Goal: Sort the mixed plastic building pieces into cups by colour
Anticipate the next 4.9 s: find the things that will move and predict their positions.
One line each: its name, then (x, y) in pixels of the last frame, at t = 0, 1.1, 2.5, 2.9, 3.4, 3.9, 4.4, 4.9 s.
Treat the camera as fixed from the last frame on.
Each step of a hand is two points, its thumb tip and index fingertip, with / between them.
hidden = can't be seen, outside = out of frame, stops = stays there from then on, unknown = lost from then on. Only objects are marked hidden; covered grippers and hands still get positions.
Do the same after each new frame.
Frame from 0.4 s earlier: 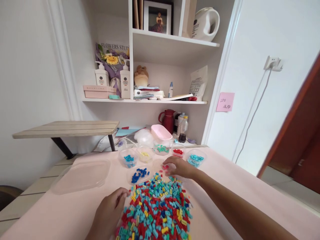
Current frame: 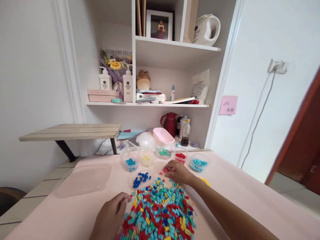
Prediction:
small green building piece: hidden hidden hidden hidden hidden (171, 175) (167, 145) hidden
right hand: (166, 176)/(164, 170) (161, 176)/(163, 170) (164, 160)/(159, 160) (183, 173)/(175, 170) (182, 186)/(174, 186) (179, 178)/(172, 177) (170, 152)/(167, 147) (170, 158)/(165, 154)

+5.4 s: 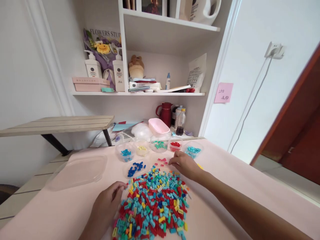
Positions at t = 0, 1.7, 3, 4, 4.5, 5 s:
right hand: (173, 163)/(169, 164) (188, 155)/(183, 154) (194, 172)/(191, 158) (186, 172)/(178, 172) (188, 179)/(179, 180) (187, 178)/(182, 180)

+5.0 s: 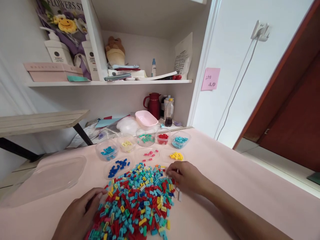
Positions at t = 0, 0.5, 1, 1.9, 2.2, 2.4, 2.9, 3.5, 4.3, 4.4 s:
small light blue building piece: hidden hidden (162, 166) (175, 138) hidden hidden hidden hidden hidden hidden
left hand: (104, 194)/(106, 195) (104, 194)/(107, 197) (104, 193)/(107, 194) (99, 192)/(103, 192) (93, 188)/(96, 187) (95, 189)/(96, 185) (98, 192)/(100, 191) (100, 192)/(102, 190) (93, 189)/(97, 189) (91, 190)/(95, 190)
right hand: (171, 172)/(167, 174) (172, 171)/(164, 169) (167, 167)/(163, 166) (177, 141)/(175, 141) (179, 149)/(175, 153) (176, 162)/(172, 165) (180, 167)/(172, 168) (177, 175)/(172, 176) stops

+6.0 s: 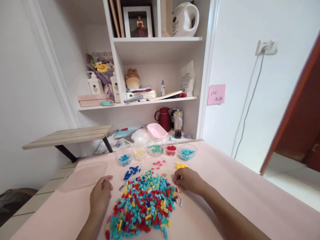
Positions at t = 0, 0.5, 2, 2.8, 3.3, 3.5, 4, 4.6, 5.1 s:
small red building piece: hidden hidden hidden hidden hidden (171, 172) (171, 162) hidden hidden
left hand: (109, 179)/(112, 178) (110, 180)/(112, 177) (113, 180)/(115, 176) (115, 181)/(117, 178) stops
right hand: (181, 184)/(177, 185) (177, 156)/(174, 158) (183, 195)/(179, 189) (180, 187)/(179, 186) (177, 185)/(176, 184) (173, 175)/(175, 174) (171, 165)/(175, 165) (172, 166)/(171, 164) (172, 183)/(169, 178)

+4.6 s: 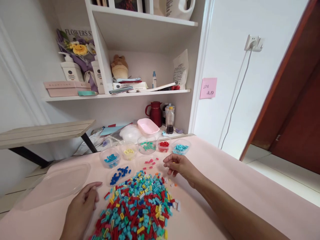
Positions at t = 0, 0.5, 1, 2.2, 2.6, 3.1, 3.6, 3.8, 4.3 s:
small light blue building piece: hidden hidden hidden hidden hidden (166, 172) (170, 135) hidden hidden
right hand: (167, 165)/(165, 163) (167, 184)/(163, 179) (168, 180)/(165, 181) (172, 185)/(167, 187) (170, 186)/(166, 189) (168, 169)/(167, 171) (171, 138)/(169, 137) (174, 150)/(172, 152) (171, 174)/(165, 175)

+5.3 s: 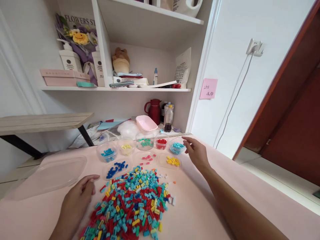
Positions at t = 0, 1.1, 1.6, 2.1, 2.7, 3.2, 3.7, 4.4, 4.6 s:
small green building piece: hidden hidden hidden hidden hidden hidden (162, 172) (134, 141) hidden
left hand: (94, 181)/(98, 178) (94, 181)/(98, 177) (94, 181)/(97, 177) (94, 179)/(97, 177) (97, 178)/(99, 177) (96, 180)/(98, 176) (93, 181)/(98, 177) (88, 184)/(96, 180) (90, 183)/(97, 179)
right hand: (185, 141)/(182, 138) (161, 172)/(157, 173) (184, 142)/(182, 139) (176, 153)/(174, 156) (174, 174)/(168, 174) (172, 174)/(167, 176) (166, 172)/(164, 174) (136, 141)/(134, 143) (151, 154)/(150, 156)

